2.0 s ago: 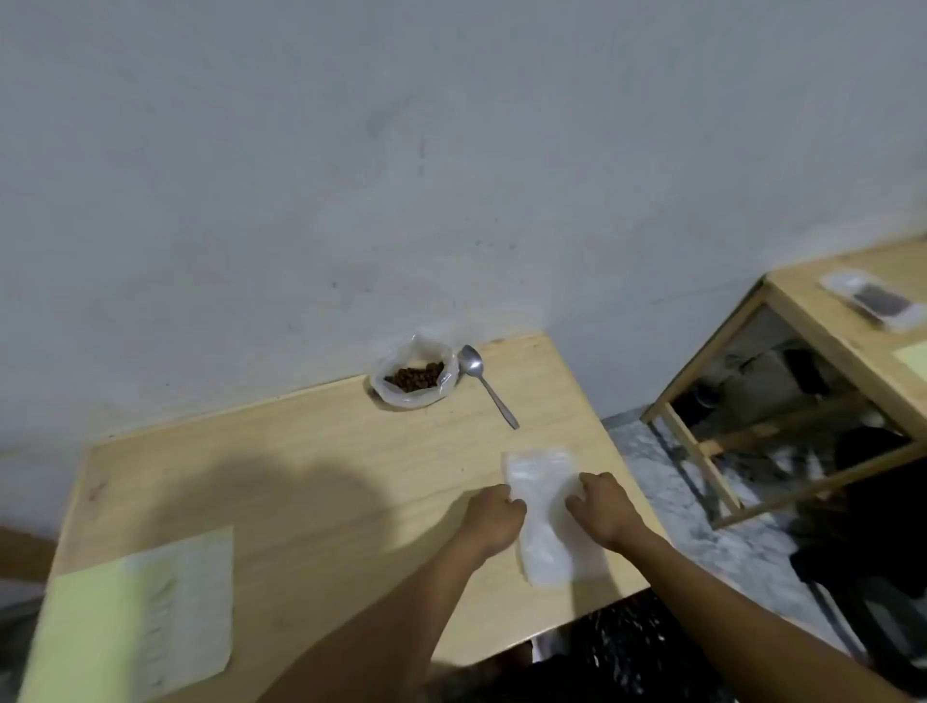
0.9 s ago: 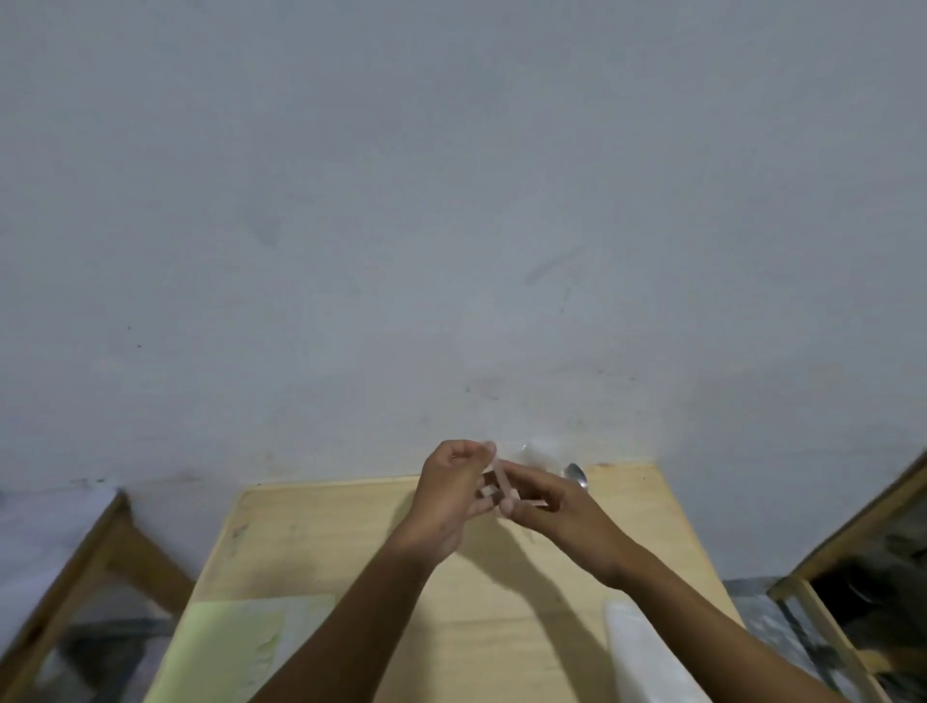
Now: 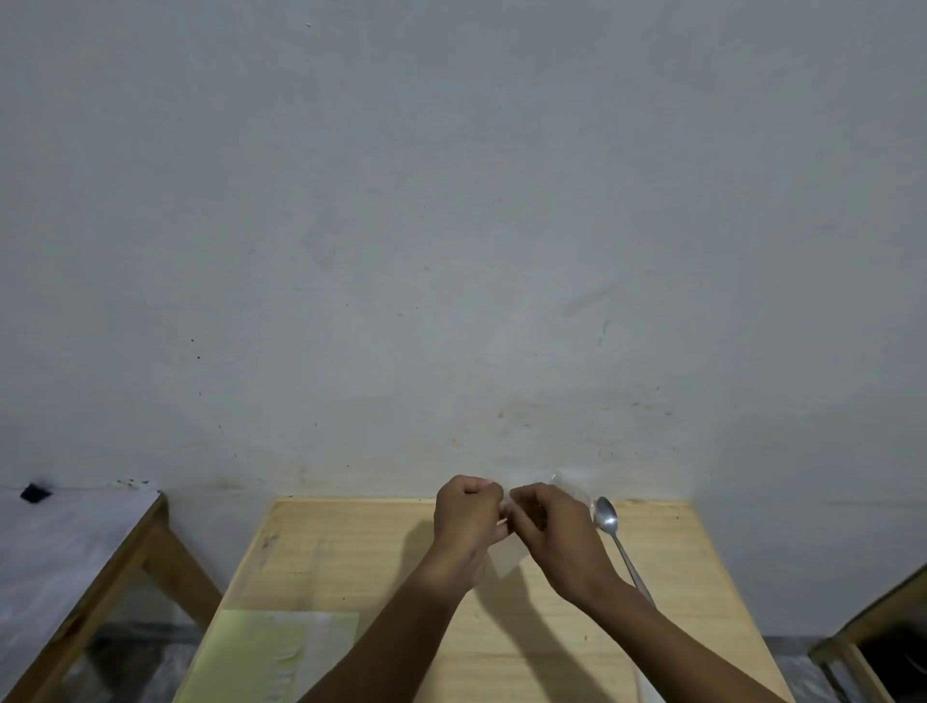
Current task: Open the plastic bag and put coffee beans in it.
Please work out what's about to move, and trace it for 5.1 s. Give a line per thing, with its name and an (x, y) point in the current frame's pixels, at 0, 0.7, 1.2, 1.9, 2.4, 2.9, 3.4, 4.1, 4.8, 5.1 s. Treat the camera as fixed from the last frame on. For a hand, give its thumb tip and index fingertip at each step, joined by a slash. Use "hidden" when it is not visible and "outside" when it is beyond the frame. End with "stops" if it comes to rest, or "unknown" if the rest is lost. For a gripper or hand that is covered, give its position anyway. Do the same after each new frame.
clear zip plastic bag: (505, 539) (513, 520) (525, 467) (509, 505) (510, 505) (501, 528) (512, 563) (489, 569) (493, 546) (499, 549)
metal spoon: (620, 545) (620, 545) (620, 545) hidden hidden hidden (619, 531) (650, 537) (582, 495) (570, 511)
left hand: (497, 502)/(498, 490) (503, 526)/(486, 496) (495, 540)/(476, 480) (541, 536)/(485, 454) (524, 530)/(496, 472) (506, 549)/(484, 514) (523, 581)/(490, 547) (498, 583)/(470, 548) (499, 560)/(476, 527) (505, 563)/(485, 532)
right hand: (508, 502)/(504, 509) (546, 501)/(546, 517) (586, 454)/(580, 463) (544, 498)/(520, 493) (551, 507)/(511, 506) (602, 505)/(596, 497) (634, 563)/(630, 572) (662, 548)/(664, 538) (602, 494)/(590, 486) (590, 515)/(575, 511)

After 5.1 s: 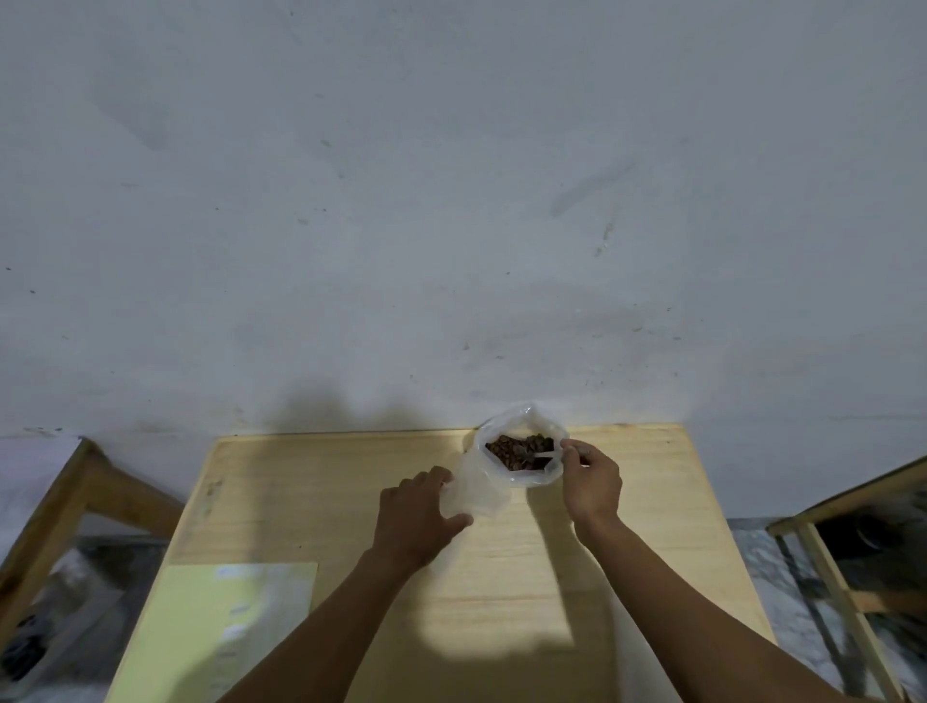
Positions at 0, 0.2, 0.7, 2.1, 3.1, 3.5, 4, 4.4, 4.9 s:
clear zip plastic bag: (466, 496) (469, 489) (475, 484) (482, 482) (482, 487) (478, 477) (468, 469) (448, 479) (449, 502)
metal spoon: (549, 455) (549, 459) (570, 451) (569, 443) (571, 464) (573, 453) (539, 456) (570, 473) (550, 536)
left hand: (473, 512)/(451, 476) (472, 505)/(450, 470) (478, 502)/(456, 464) (489, 497)/(474, 455) (488, 508)/(474, 460) (478, 495)/(459, 455) (470, 484)/(454, 441) (453, 499)/(429, 458) (458, 516)/(428, 473)
right hand: (572, 452)/(555, 448) (583, 459)/(567, 452) (627, 453)/(608, 442) (604, 445)/(592, 433) (608, 473)/(591, 462) (626, 454)/(604, 448) (589, 450)/(569, 444) (624, 460)/(602, 459) (602, 516)/(584, 519)

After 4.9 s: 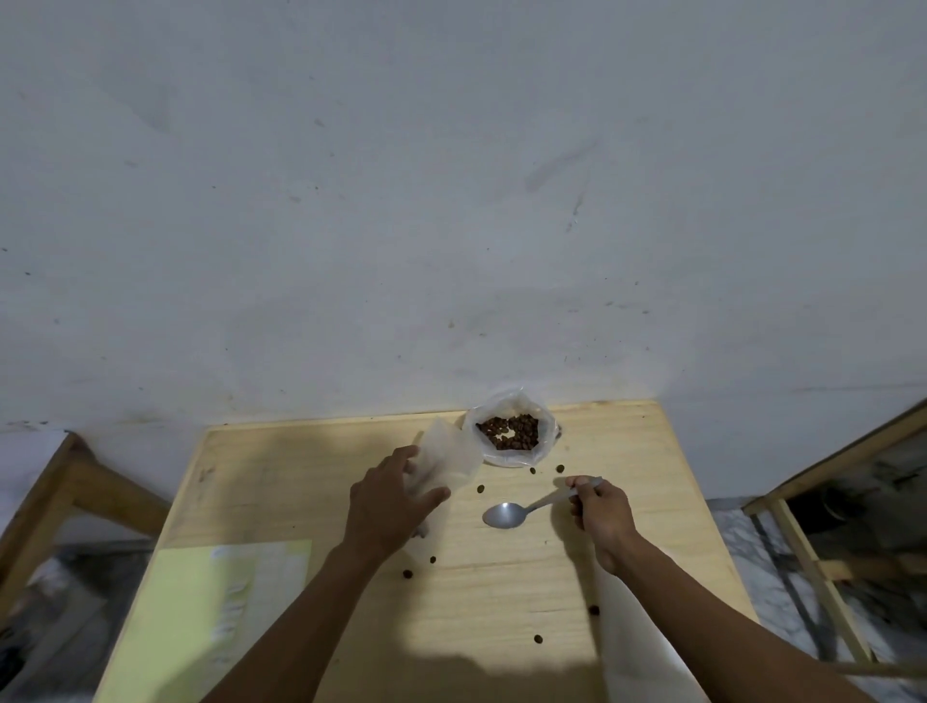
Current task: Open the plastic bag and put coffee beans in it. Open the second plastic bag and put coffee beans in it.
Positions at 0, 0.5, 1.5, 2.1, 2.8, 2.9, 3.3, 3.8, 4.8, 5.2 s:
clear zip plastic bag: (439, 473) (459, 457) (484, 444) (461, 438) (405, 465) (405, 479) (387, 581) (351, 667) (370, 654) (370, 654)
clear zip plastic bag: (643, 644) (643, 644) (643, 644) (643, 644) (643, 644) (643, 644) (643, 644) (643, 644) (643, 644) (645, 625)
left hand: (448, 484)/(418, 447) (472, 479)/(441, 432) (474, 408)/(463, 421) (429, 403)/(418, 415) (371, 417)/(367, 432) (370, 421)/(370, 436) (357, 558)/(345, 520) (343, 677)/(310, 616) (595, 594)/(586, 574) (613, 600)/(600, 571)
right hand: (584, 484)/(566, 487) (541, 448)/(538, 458) (499, 414)/(502, 412) (518, 399)/(515, 407) (468, 452)/(466, 425) (455, 473)/(450, 450) (442, 560)/(431, 559) (393, 675)/(403, 614) (670, 600)/(688, 572) (670, 601)/(688, 565)

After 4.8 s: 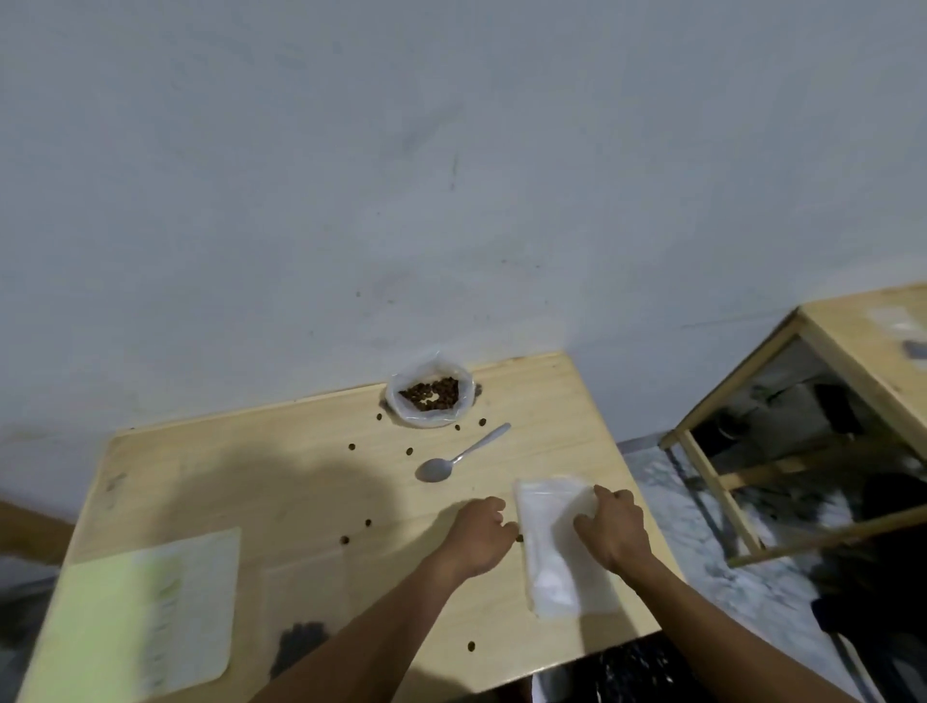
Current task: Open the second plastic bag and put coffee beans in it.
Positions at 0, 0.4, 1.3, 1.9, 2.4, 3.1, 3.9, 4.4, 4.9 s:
clear zip plastic bag: (565, 546) (559, 540) (377, 418) (361, 433) (378, 411) (381, 439) (403, 427) (393, 407) (382, 424)
left hand: (515, 522)/(509, 508) (531, 524)/(522, 504) (372, 385)/(366, 390) (337, 401)/(342, 405) (368, 424)/(361, 435) (372, 445)/(376, 411) (402, 465)/(375, 418) (379, 444)/(360, 404) (379, 446)/(366, 420)
right hand: (581, 516)/(596, 491) (581, 517)/(595, 486) (366, 442)/(368, 422) (350, 417)/(354, 428) (388, 435)/(389, 459) (411, 399)/(407, 418) (440, 396)/(442, 401) (461, 402)/(459, 416) (473, 450)/(472, 450)

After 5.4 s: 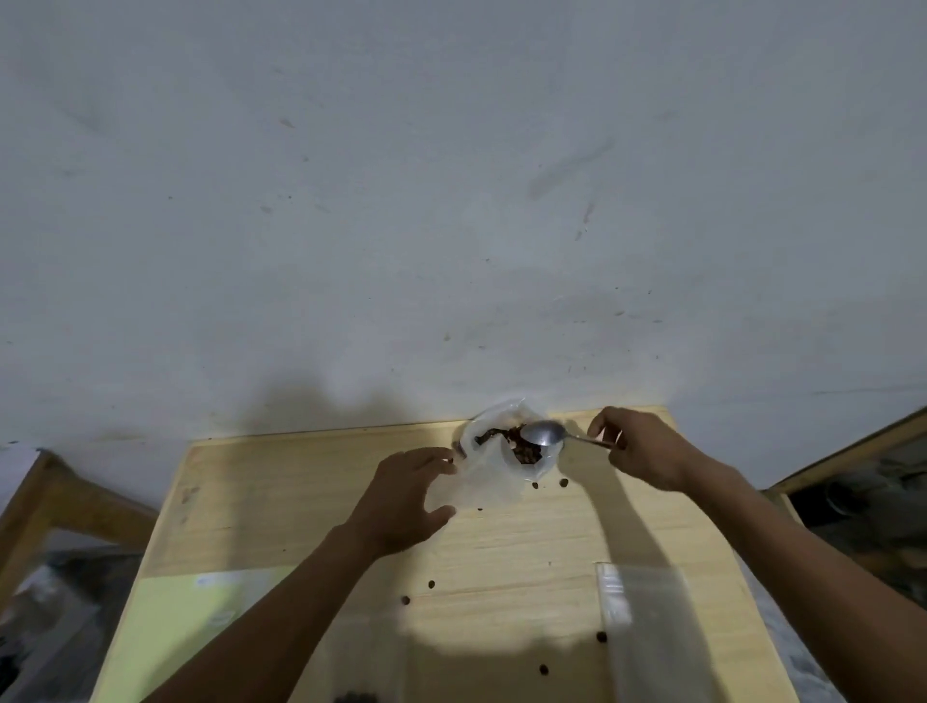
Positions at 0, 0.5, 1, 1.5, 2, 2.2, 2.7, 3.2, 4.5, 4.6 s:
clear zip plastic bag: (481, 480) (508, 489) (517, 497) (507, 483) (465, 460) (469, 461) (467, 466) (502, 482) (477, 471) (478, 473)
metal spoon: (571, 438) (544, 420) (551, 452) (560, 439) (565, 426) (553, 434) (555, 409) (550, 440) (564, 433) (552, 441)
left hand: (454, 512)/(454, 473) (479, 513)/(484, 475) (492, 519)/(496, 480) (485, 512)/(484, 469) (453, 491)/(442, 449) (459, 488)/(449, 448) (463, 490)/(449, 457) (482, 513)/(484, 472) (468, 499)/(456, 458) (469, 502)/(455, 461)
right hand: (622, 452)/(596, 440) (567, 415)/(555, 415) (573, 453)/(553, 454) (604, 430)/(581, 430) (624, 415)/(597, 416) (597, 411)/(574, 419) (602, 390)/(577, 394) (583, 439)/(564, 433) (616, 414)/(593, 419) (597, 419)/(574, 423)

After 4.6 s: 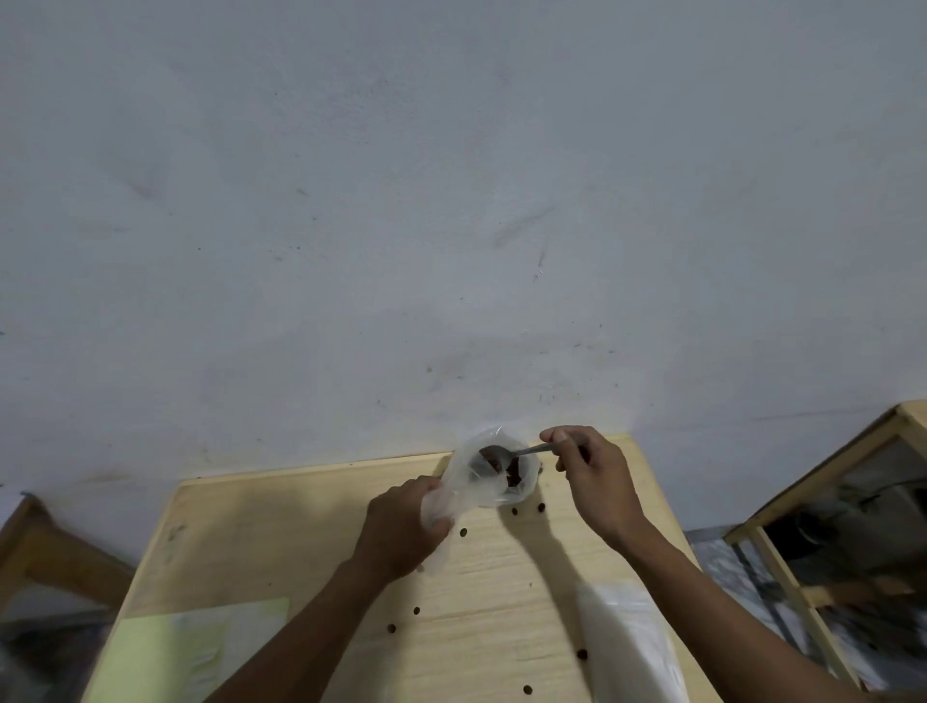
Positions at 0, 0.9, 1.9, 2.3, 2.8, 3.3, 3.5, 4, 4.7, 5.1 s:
clear zip plastic bag: (459, 493) (403, 525) (480, 518) (470, 522) (460, 533) (436, 540) (418, 542) (386, 539) outside outside
metal spoon: (523, 452) (534, 556) stops
left hand: (451, 519)/(438, 484) (410, 549)/(384, 524) (442, 529)/(445, 504) (431, 536)/(426, 511) (446, 500)/(443, 513) (409, 503)/(402, 518) (380, 506)/(372, 521) (319, 495)/(324, 500) outside/(299, 698) outside
right hand: (562, 433)/(542, 438) (575, 533)/(566, 542) (510, 481)/(500, 487) (511, 482)/(510, 502) (458, 510)/(459, 493) (445, 495)/(448, 493) (456, 500)/(462, 509) (417, 552)/(410, 551) outside outside

